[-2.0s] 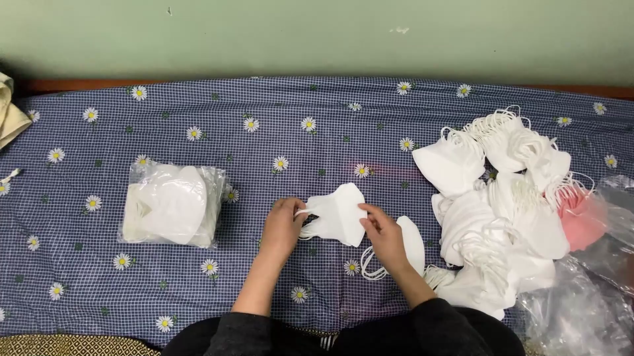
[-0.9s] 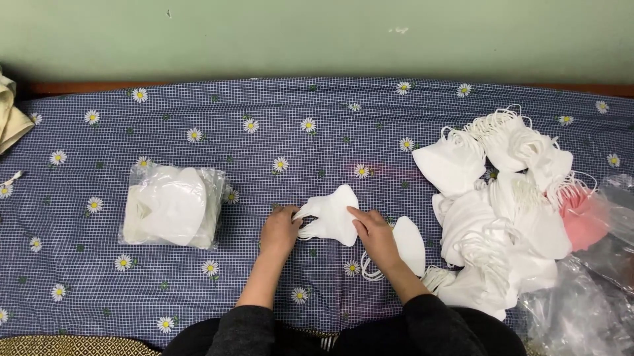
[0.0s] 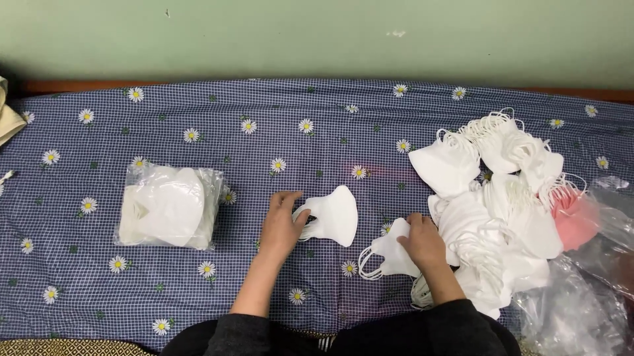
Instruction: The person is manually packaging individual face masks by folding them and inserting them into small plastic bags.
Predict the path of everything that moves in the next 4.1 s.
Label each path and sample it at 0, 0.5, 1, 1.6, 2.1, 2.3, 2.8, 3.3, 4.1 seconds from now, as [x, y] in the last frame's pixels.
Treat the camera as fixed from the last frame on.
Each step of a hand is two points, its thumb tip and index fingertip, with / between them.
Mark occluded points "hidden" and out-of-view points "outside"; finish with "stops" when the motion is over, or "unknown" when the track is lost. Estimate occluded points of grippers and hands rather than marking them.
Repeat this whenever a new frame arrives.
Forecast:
white face mask: [395, 248] [398, 247] [366, 239] [340, 213] [332, 213] stops
white face mask: hidden hidden [403, 245] [403, 245] [403, 245] [403, 245] [403, 245] [403, 245] [391, 252]
left hand: [308, 213]/[300, 196] [324, 221]/[323, 204] [347, 243]/[345, 237] [303, 217]/[300, 210] [298, 220]/[292, 207] [296, 221]/[292, 208] [295, 221]/[291, 209] [305, 222]/[294, 203] [338, 231]/[335, 213]
right hand: [401, 239]/[410, 223] [416, 234]/[408, 226] [385, 238]/[382, 230] [364, 220]/[367, 206] [358, 220]/[351, 207] [355, 220]/[349, 207] [352, 223]/[345, 208] [366, 218]/[366, 198] [405, 246]/[413, 233]

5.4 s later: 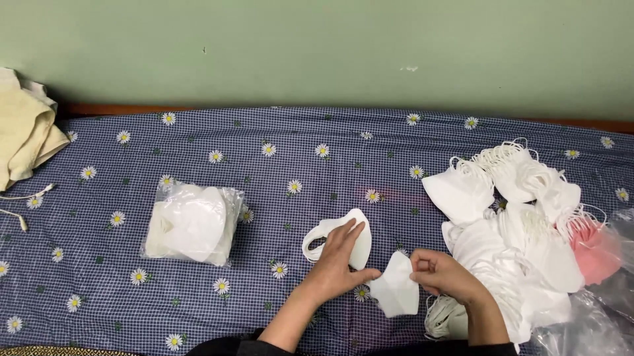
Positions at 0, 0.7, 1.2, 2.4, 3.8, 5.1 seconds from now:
stack of white face masks: [346, 235] [346, 235] [346, 235] [349, 241] [354, 265] [356, 266]
white face mask: [396, 286] [358, 237] [349, 235] hidden hidden hidden
left hand: [379, 277]/[362, 223] [323, 239]/[321, 229] [315, 239]/[312, 226] [340, 246]/[330, 229] [351, 275]/[348, 257] [348, 275]/[350, 262]
right hand: [412, 278]/[416, 276] [383, 240]/[378, 231] [375, 242]/[363, 230] [360, 245]/[376, 220] [368, 290]/[372, 244] [372, 284]/[394, 241]

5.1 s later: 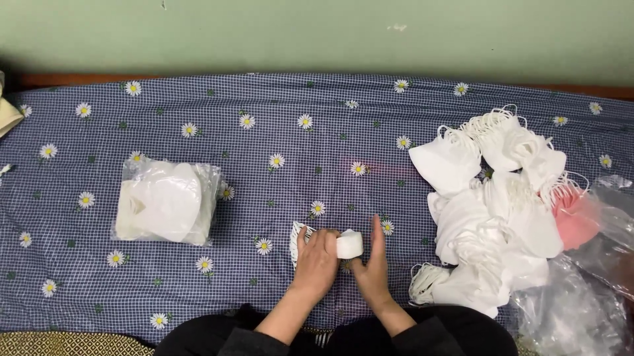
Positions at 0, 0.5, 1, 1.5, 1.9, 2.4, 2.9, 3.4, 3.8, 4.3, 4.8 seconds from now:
stack of white face masks: [340, 244] [342, 246] [341, 246] [345, 240] [346, 242] [346, 242] [346, 242] [346, 242] [346, 242] [342, 241] [327, 260]
small clear plastic bag: hidden hidden hidden hidden hidden [563, 305] [479, 241] [345, 185] [316, 178] [300, 177] [304, 179]
left hand: [332, 253]/[333, 241] [336, 252]/[336, 241] [319, 260]/[313, 237] [317, 245]/[309, 230] [318, 240]/[305, 217] [318, 239]/[307, 216] [340, 233]/[335, 216] [320, 220]/[313, 197] [306, 211]/[291, 180] [293, 206]/[284, 183] [297, 204]/[304, 189]
right hand: [356, 262]/[378, 218] [353, 264]/[358, 218] [359, 243]/[359, 228] [360, 236]/[378, 215] [544, 281]/[569, 267] [540, 323]/[552, 312] [499, 293]/[485, 268] [389, 234]/[381, 211] [363, 219]/[371, 199] [348, 239]/[373, 224] [337, 255]/[347, 240]

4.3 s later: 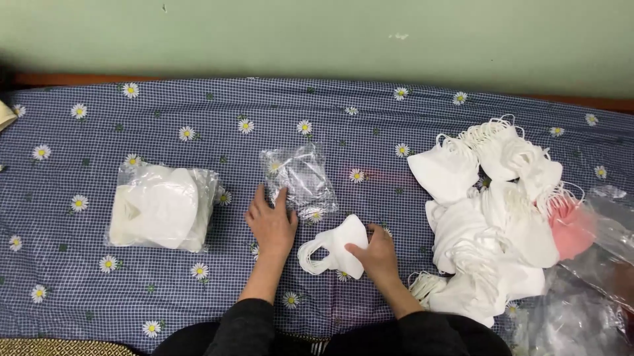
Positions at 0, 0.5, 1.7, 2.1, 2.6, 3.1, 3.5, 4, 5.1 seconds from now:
stack of white face masks: [340, 247] [326, 266] [333, 252] [334, 246] [338, 238] [337, 234] [339, 223] [340, 211] [339, 213]
small clear plastic bag: [299, 182] [303, 185] [329, 201] [331, 198] [330, 195] [329, 191] [328, 192] [328, 193] [333, 204]
left hand: [291, 211]/[283, 188] [295, 209]/[303, 194] [318, 226]/[320, 224] [315, 228]/[313, 225] [317, 229]/[314, 228] [318, 227]/[315, 225] [314, 224]/[315, 223] [316, 228]/[319, 226] [312, 236]/[315, 234]
right hand: [346, 245]/[371, 230] [336, 262]/[345, 246] [342, 239]/[354, 229] [350, 234]/[353, 229] [359, 231]/[355, 221] [351, 255]/[335, 230] [347, 237]/[330, 218] [346, 229]/[330, 204] [359, 235]/[345, 218]

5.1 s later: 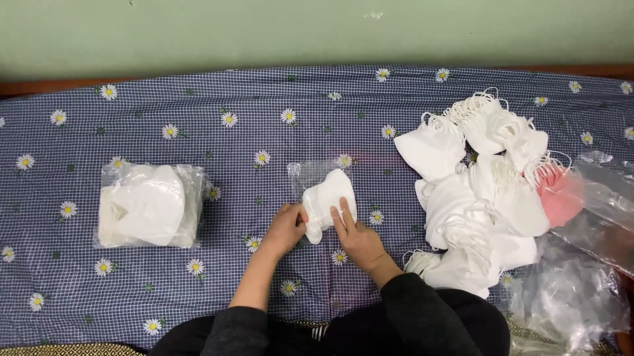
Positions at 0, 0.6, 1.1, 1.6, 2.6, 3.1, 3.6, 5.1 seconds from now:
small clear plastic bag: [321, 193] [323, 196] [320, 197] [320, 198] [329, 200] [332, 201] [331, 204] [331, 194]
left hand: [302, 226]/[305, 224] [329, 229]/[326, 205] [313, 210]/[317, 202] [311, 227]/[307, 208] [310, 223]/[307, 207] [314, 217]/[310, 215] [304, 226]/[311, 226] [305, 211]/[292, 209]
right hand: [349, 222]/[333, 206] [326, 264]/[322, 241] [334, 275]/[318, 244] [335, 268]/[323, 245] [345, 277]/[327, 253] [365, 249]/[340, 239] [362, 236]/[353, 232] [363, 214]/[369, 205]

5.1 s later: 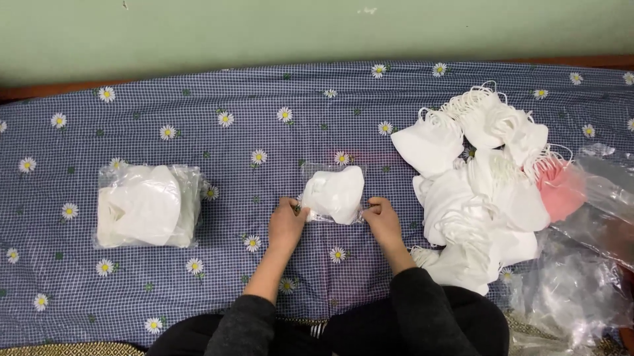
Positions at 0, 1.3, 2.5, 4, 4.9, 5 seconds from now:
stack of white face masks: [334, 194] [309, 217] [153, 269] [151, 274] stops
small clear plastic bag: [333, 194] [310, 215] [153, 269] [151, 274] stops
bundle of white face masks: [428, 144] [428, 144] [428, 144] [411, 144] [390, 207] [392, 208]
left hand: [307, 210]/[294, 208] [287, 244]/[280, 227] [189, 286]/[169, 257] [315, 257]/[312, 229] stops
right hand: [364, 213]/[371, 204] [341, 241]/[339, 238] [358, 239]/[355, 229] [410, 160]/[447, 135] [414, 216]/[426, 191] [407, 217]/[421, 192]

